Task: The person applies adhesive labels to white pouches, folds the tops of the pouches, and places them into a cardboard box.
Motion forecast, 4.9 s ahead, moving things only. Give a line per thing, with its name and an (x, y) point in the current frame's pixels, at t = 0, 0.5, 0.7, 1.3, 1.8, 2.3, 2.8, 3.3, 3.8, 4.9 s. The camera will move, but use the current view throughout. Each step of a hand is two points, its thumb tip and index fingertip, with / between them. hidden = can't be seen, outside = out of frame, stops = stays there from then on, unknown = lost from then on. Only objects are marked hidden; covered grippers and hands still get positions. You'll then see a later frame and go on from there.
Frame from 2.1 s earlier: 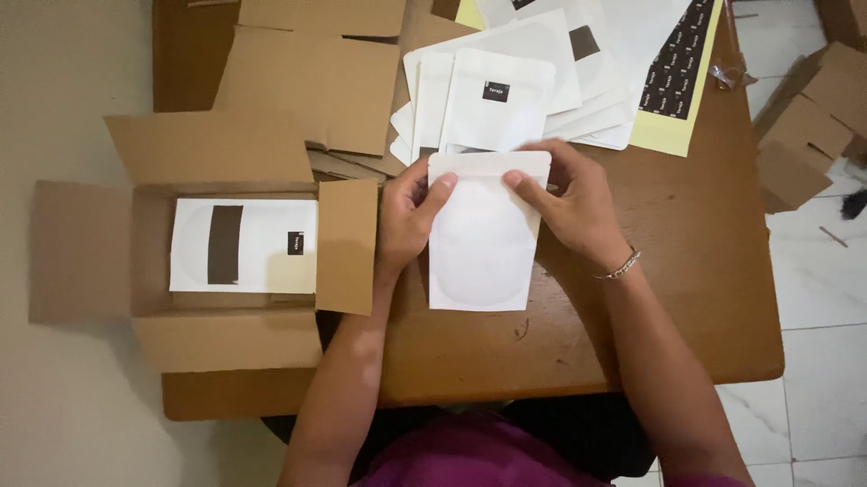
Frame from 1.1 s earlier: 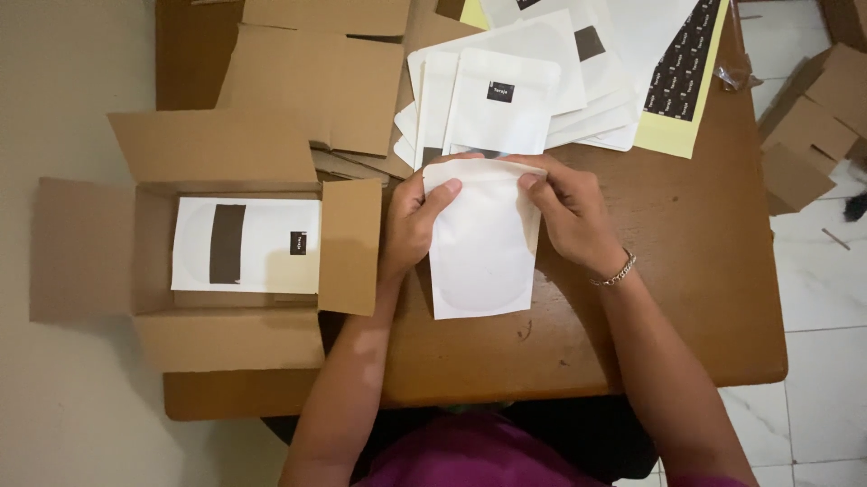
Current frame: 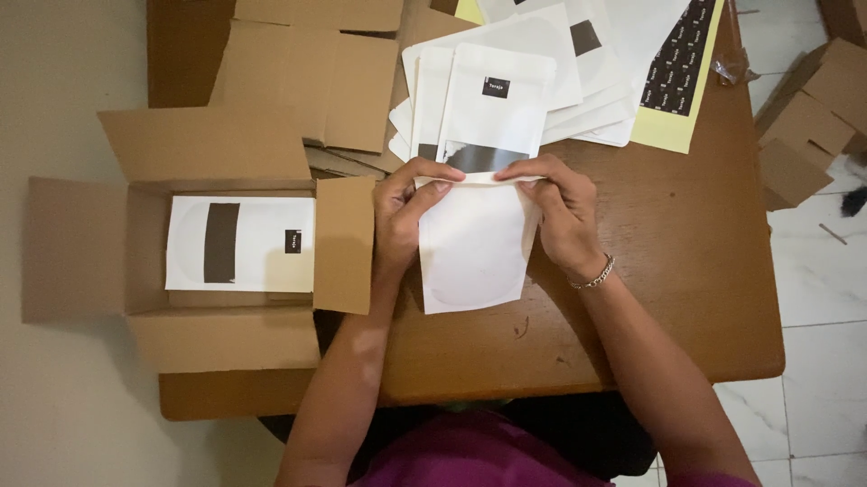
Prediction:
white pouch with black label and dark window: (474, 238) (473, 236) (476, 235) (487, 234) (491, 238) (490, 238) (489, 240) (493, 241) (481, 232) (475, 228)
left hand: (442, 184)/(459, 177) (436, 187)/(454, 195) (439, 185)/(453, 186) (465, 174)/(462, 188) (472, 187)/(456, 200) (464, 187)/(456, 198) (464, 187)/(460, 199) (478, 194)/(472, 201) (479, 178)/(460, 199) (462, 168)/(467, 144)
right hand: (529, 173)/(502, 169) (538, 181)/(511, 177) (525, 174)/(503, 163) (499, 174)/(508, 181) (502, 181)/(516, 186) (503, 181)/(515, 185) (500, 183)/(512, 186) (496, 187)/(508, 192) (515, 176)/(511, 187) (516, 169)/(516, 152)

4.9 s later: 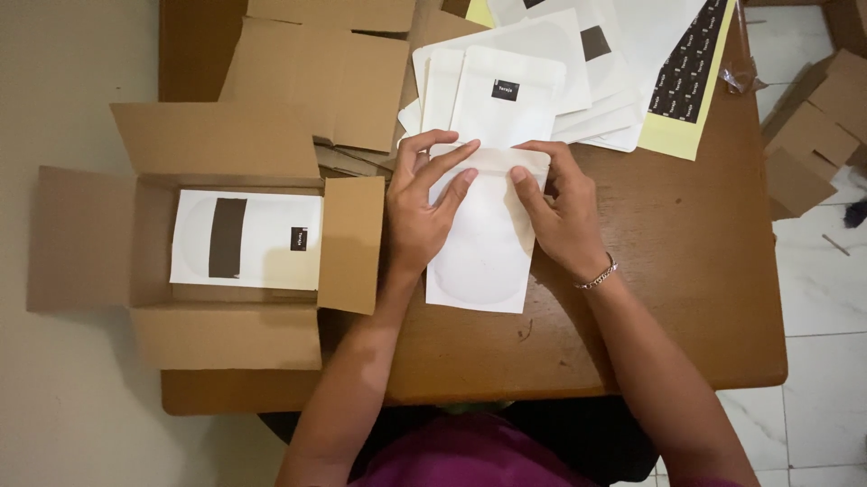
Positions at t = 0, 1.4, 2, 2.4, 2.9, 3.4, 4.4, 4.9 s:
white pouch with black label and dark window: (482, 230) (475, 261) (480, 264) (478, 265) (475, 265) (468, 263) (464, 265) (464, 248)
left hand: (471, 170)/(476, 146) (484, 181)/(478, 202) (492, 183)/(491, 194) (486, 183)/(471, 206) (482, 179)/(463, 209) (469, 171)/(455, 207) (472, 173)/(455, 203) (437, 153)/(435, 191)
right hand: (524, 172)/(524, 155) (495, 214)/(489, 190) (488, 198)/(487, 191) (490, 195)/(488, 195) (485, 194)/(489, 199) (483, 200)/(478, 186) (482, 202)/(494, 202) (502, 192)/(512, 196)

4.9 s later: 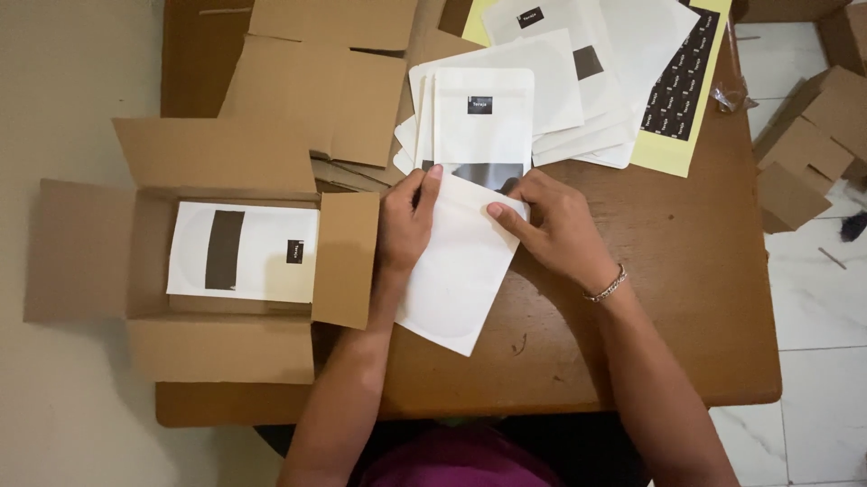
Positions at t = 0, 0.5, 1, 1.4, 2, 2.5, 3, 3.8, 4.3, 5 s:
white pouch with black label and dark window: (458, 262) (487, 242) (483, 238) (481, 242) (489, 259) (493, 250) (493, 253) (488, 241) (476, 238) (478, 247)
left hand: (432, 169)/(430, 206) (457, 184)/(455, 209) (463, 182)/(454, 202) (467, 189)/(459, 205) (484, 208)/(475, 219) (476, 193)/(468, 207) (484, 202)/(468, 214) (452, 184)/(457, 200) (440, 179)/(446, 190) (473, 190)/(460, 205)
right hand: (496, 208)/(506, 212) (520, 180)/(520, 158) (529, 180)/(518, 193) (506, 188)/(507, 202) (496, 202)/(508, 209) (493, 194)/(512, 201) (490, 201)/(507, 206) (519, 185)/(523, 200) (537, 187)/(520, 210) (507, 194)/(518, 219)

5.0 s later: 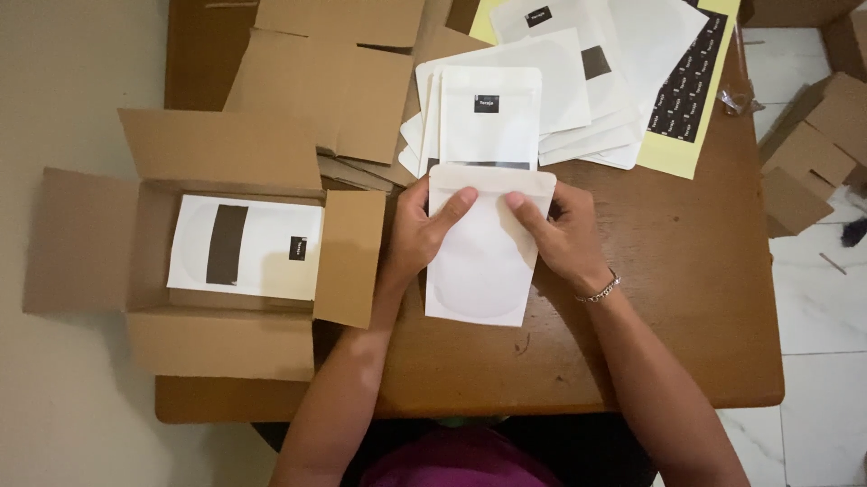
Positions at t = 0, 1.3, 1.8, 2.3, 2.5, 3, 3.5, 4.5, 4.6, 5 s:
white pouch with black label and dark window: (484, 246) (481, 234) (484, 232) (470, 250) (475, 246) (473, 236) (467, 250) (480, 242) (473, 231) (479, 234)
left hand: (480, 188)/(467, 203) (429, 174)/(442, 192) (437, 176)/(450, 185) (443, 183)/(440, 199) (458, 181)/(457, 186) (440, 170)/(436, 154) (468, 183)/(470, 169) (462, 173)/(462, 195) (452, 161)/(452, 186) (461, 169)/(460, 188)
right hand: (513, 193)/(524, 218) (543, 182)/(525, 192) (551, 177)/(537, 197) (504, 192)/(502, 163) (508, 189)/(505, 161) (515, 187)/(531, 141) (550, 174)/(526, 152) (525, 179)/(538, 136) (527, 179)/(539, 135) (533, 175)/(546, 136)

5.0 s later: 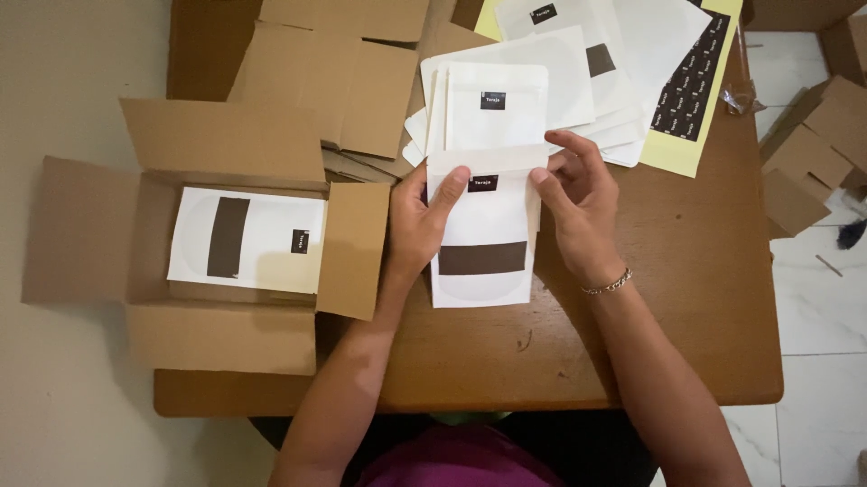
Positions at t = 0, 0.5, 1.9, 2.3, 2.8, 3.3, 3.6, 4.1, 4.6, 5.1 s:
left hand: (468, 162)/(466, 182) (458, 171)/(466, 184) (458, 179)/(466, 171) (439, 174)/(456, 181) (439, 173)/(452, 187) (443, 172)/(451, 194) (467, 171)/(464, 193) (477, 181)/(466, 204) (458, 179)/(469, 200) (482, 180)/(470, 206)
right hand: (538, 170)/(551, 132) (531, 176)/(550, 132) (535, 170)/(542, 137) (538, 175)/(526, 172) (537, 179)/(525, 176) (535, 182)/(526, 187) (526, 189)/(526, 202) (527, 190)/(528, 226) (534, 192)/(536, 228) (525, 190)/(532, 222)

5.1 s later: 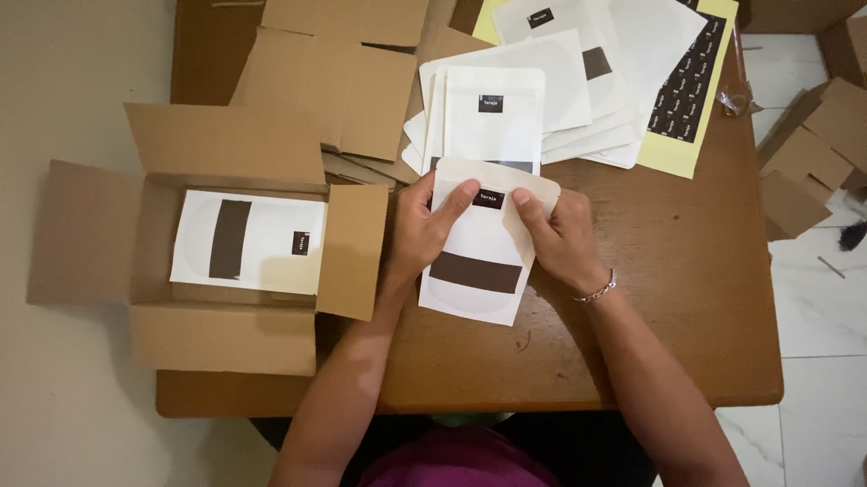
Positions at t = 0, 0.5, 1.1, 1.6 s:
white pouch with black label and dark window: (482, 243) (484, 256) (491, 265) (544, 232)
left hand: (479, 181)/(467, 207) (482, 188)/(474, 200) (489, 191)/(481, 203) (518, 227)/(505, 159)
right hand: (522, 191)/(529, 223) (521, 208)/(524, 208) (511, 205)/(520, 196) (692, 159)/(629, 134)

